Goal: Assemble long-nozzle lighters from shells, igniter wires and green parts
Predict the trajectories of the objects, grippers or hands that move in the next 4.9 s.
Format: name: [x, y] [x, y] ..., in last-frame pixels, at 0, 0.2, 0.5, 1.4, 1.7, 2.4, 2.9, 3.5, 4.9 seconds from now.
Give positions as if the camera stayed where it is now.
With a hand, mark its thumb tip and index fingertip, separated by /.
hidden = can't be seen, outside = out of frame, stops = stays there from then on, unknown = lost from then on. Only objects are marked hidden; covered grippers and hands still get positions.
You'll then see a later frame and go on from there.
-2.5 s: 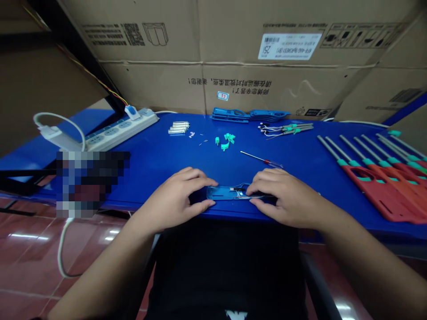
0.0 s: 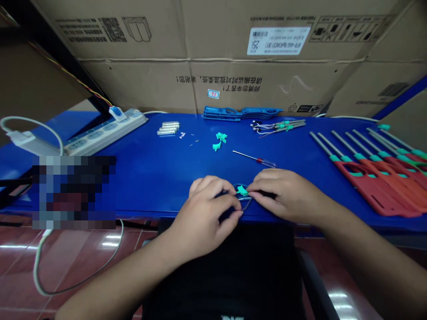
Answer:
blue lighter shell with metal nozzle: [243, 195] [242, 196] [240, 194] [238, 194] [238, 195] [238, 193] [236, 193] [235, 190] [231, 192]
green plastic trigger: [242, 191] [242, 191] [241, 192] [236, 193] [235, 192] [237, 192] [235, 193] [234, 191] [229, 192]
left hand: [238, 211]/[240, 210] [242, 222]/[242, 214] [231, 201]/[233, 181] [227, 202]/[231, 189] [226, 201]/[230, 188] [227, 203]/[231, 189] [230, 205]/[232, 191] [238, 197]/[232, 197] [220, 202]/[224, 184]
right hand: [252, 194]/[247, 196] [254, 195]/[247, 196] [252, 197]/[246, 199] [251, 198]/[241, 203] [249, 198]/[237, 202] [246, 194]/[243, 197] [244, 196]/[248, 202] [245, 192]/[249, 197] [242, 194]/[245, 198]

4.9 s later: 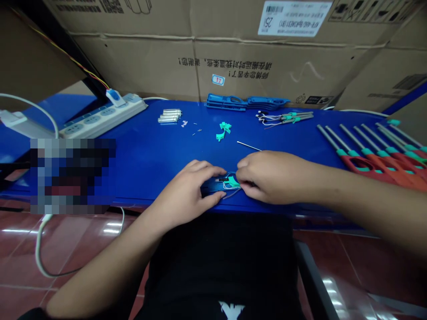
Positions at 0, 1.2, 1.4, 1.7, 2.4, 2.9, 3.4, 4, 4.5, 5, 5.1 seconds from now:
blue lighter shell with metal nozzle: [234, 183] [232, 185] [232, 184] [233, 183] [237, 183] [236, 185] [236, 187] [238, 183] [240, 180] [242, 177] [245, 178]
left hand: [224, 192]/[228, 175] [224, 192]/[232, 176] [224, 191]/[232, 175] [224, 191]/[232, 175] [231, 196]/[232, 191] [224, 190]/[226, 192] [223, 196]/[221, 200] [227, 196]/[226, 191] [226, 190]/[230, 189] [235, 180]/[234, 176] [243, 182]/[245, 178]
right hand: [246, 185]/[249, 189] [239, 185]/[241, 191] [237, 184]/[240, 191] [235, 184]/[239, 191] [257, 191]/[246, 187] [257, 191]/[248, 192] [256, 190]/[246, 191] [258, 188]/[250, 184] [264, 179]/[252, 181] [262, 180]/[254, 180] [262, 180]/[255, 180]

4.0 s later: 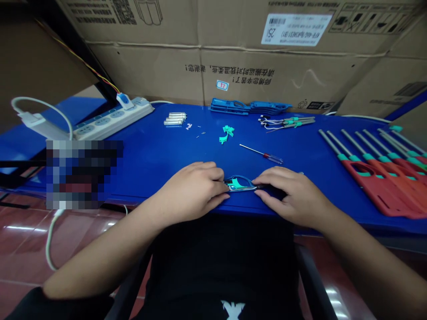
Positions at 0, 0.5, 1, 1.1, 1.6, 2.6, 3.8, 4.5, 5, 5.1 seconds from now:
blue lighter shell with metal nozzle: [240, 185] [242, 182] [244, 180] [246, 180] [250, 182] [250, 182] [242, 180] stops
tiny white plastic lever: hidden hidden hidden hidden hidden hidden hidden hidden [216, 124] [226, 128]
left hand: [229, 197]/[228, 192] [228, 191]/[232, 191] [237, 182]/[236, 178] [245, 184]/[246, 180] [249, 186]/[257, 184] [248, 187]/[255, 176] [178, 125]/[174, 121] [188, 132]/[188, 130] [214, 123]/[214, 127] [228, 123]/[227, 128]
right hand: [260, 190]/[252, 186] [265, 181]/[253, 184] [263, 182]/[255, 182] [263, 182]/[256, 183] [263, 182]/[255, 183] [264, 184]/[257, 183] [254, 127]/[249, 128] [234, 132]/[229, 134] [228, 139]/[228, 136] [225, 136]/[228, 135]

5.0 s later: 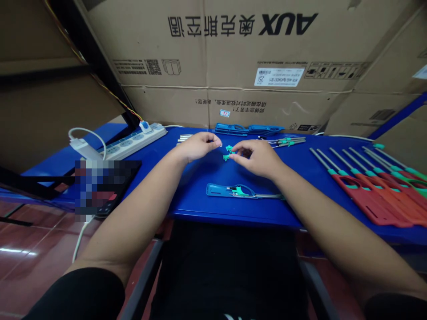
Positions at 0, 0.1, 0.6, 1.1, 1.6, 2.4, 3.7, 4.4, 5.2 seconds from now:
small silvery gas cylinder: hidden hidden hidden hidden [226, 156] [229, 162] [218, 187] [221, 191] [221, 191]
tiny white plastic lever: [221, 144] [229, 148] [234, 152] [239, 156] [244, 159] [238, 163] [225, 186] [228, 190] [229, 191]
left hand: [219, 144]/[219, 147] [231, 144]/[230, 148] [218, 150]/[216, 151] [192, 150]/[188, 147] [231, 160]/[240, 156] [235, 167]/[241, 168] [222, 187]/[225, 181] [227, 193]/[229, 188] [228, 194]/[230, 188]
right hand: [231, 156]/[231, 154] [228, 154]/[231, 154] [235, 157]/[233, 160] [255, 147]/[255, 151] [248, 161]/[246, 164] [245, 166]/[245, 171] [235, 197]/[235, 195] [236, 193]/[236, 194] [238, 193]/[237, 195]

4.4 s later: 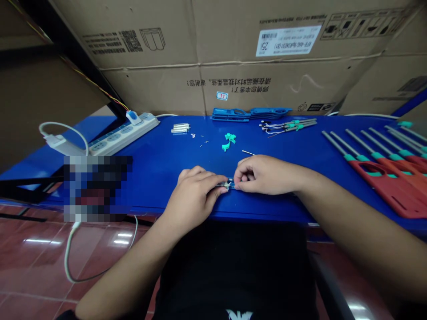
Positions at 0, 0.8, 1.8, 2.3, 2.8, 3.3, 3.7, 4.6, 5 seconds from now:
left hand: [227, 189]/[229, 182] [228, 189]/[230, 183] [228, 189]/[229, 183] [228, 191]/[231, 184] [229, 191]/[230, 183] [231, 192]/[231, 183] [230, 193]/[229, 187] [207, 175]/[220, 168] [210, 174]/[222, 169]
right hand: [237, 187]/[238, 189] [239, 188]/[239, 190] [236, 188]/[234, 190] [235, 189]/[235, 190] [234, 189]/[235, 191] [239, 186]/[234, 191] [240, 188]/[234, 192] [245, 180]/[241, 183] [244, 179]/[238, 181]

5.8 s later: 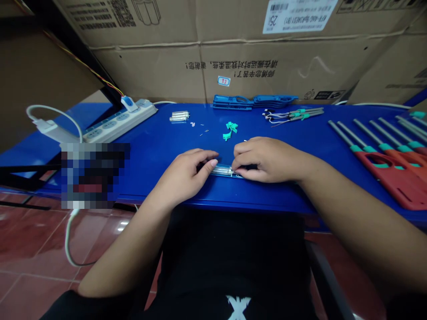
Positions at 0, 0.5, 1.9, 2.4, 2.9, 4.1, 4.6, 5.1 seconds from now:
blue lighter shell with metal nozzle: [242, 173] [239, 174] [237, 174] [237, 173] [232, 174] [232, 171] [241, 171] [247, 171]
left hand: [217, 162]/[222, 157] [225, 168]/[226, 170] [219, 175]/[219, 173] [218, 177]/[218, 174] [218, 178]/[218, 175] [218, 174]/[221, 172] [217, 174]/[221, 171] [227, 170]/[230, 165]
right hand: [239, 171]/[234, 174] [238, 171]/[236, 174] [241, 169]/[237, 172] [241, 170]/[237, 173] [237, 172]/[237, 175] [239, 178]/[232, 173] [247, 185]/[231, 161] [275, 172]/[262, 166]

